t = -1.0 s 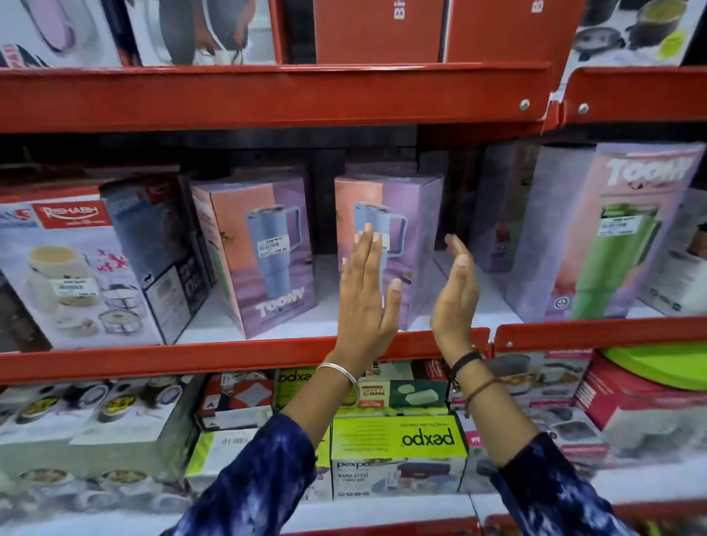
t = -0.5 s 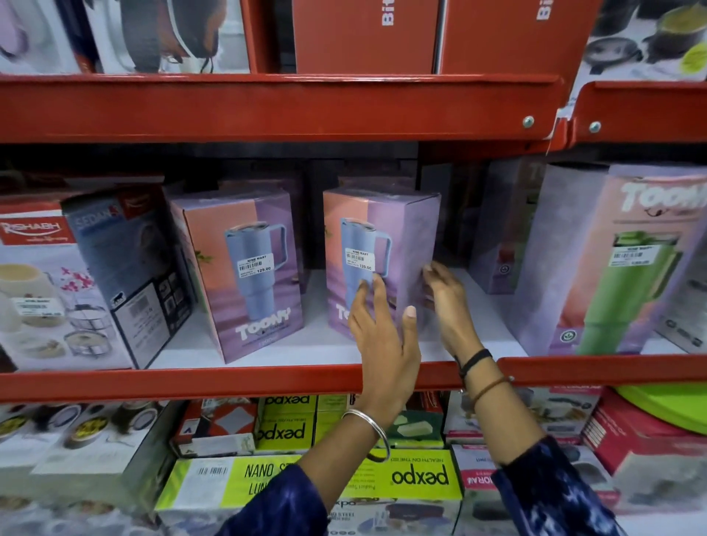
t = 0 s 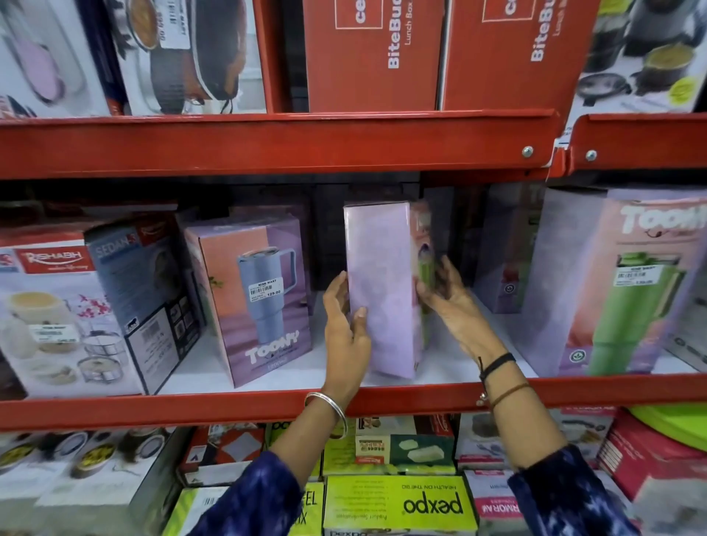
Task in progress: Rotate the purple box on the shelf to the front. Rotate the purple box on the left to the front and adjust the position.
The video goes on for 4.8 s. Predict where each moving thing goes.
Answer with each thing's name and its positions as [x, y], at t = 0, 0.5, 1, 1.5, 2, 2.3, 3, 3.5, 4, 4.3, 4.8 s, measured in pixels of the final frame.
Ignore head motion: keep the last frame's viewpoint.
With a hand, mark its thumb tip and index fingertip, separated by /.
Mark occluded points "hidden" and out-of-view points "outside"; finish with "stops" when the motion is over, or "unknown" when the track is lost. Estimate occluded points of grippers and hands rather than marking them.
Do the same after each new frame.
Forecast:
purple Toony tumbler box: [387, 287] [399, 276] [386, 290] stops
purple Toony tumbler box: [253, 298] [253, 298] [253, 298] [253, 298] [249, 295] [255, 293] [271, 280] [252, 287] [250, 296] [246, 301] [233, 315]
left hand: [361, 310]/[348, 273] [378, 294]/[351, 259] [342, 309]/[336, 271] [239, 340]/[237, 311] [168, 297]/[197, 284] [161, 288]/[220, 285] [158, 261]/[204, 254] [136, 281]/[203, 266] [144, 299]/[197, 282] [126, 311]/[190, 287] [86, 341]/[160, 308]
right hand: [411, 289]/[435, 255] [430, 282]/[445, 258] [418, 299]/[430, 286] [322, 320]/[333, 291] [210, 324]/[259, 294] [228, 328]/[261, 302] [242, 316]/[313, 266] [270, 314]/[295, 273] [283, 301]/[294, 299] [314, 307]/[298, 307] [312, 326]/[297, 325]

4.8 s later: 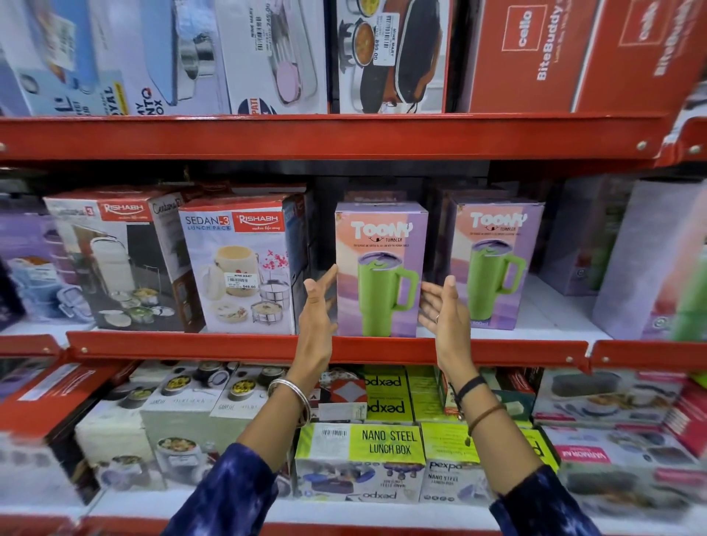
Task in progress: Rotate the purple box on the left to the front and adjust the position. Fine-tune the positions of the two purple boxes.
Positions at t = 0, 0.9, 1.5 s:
left hand: [313, 275]/[341, 260] [455, 271]/[463, 260] [446, 258]/[458, 259]
right hand: [447, 281]/[421, 285] [572, 272]/[545, 268] [568, 274]/[528, 274]

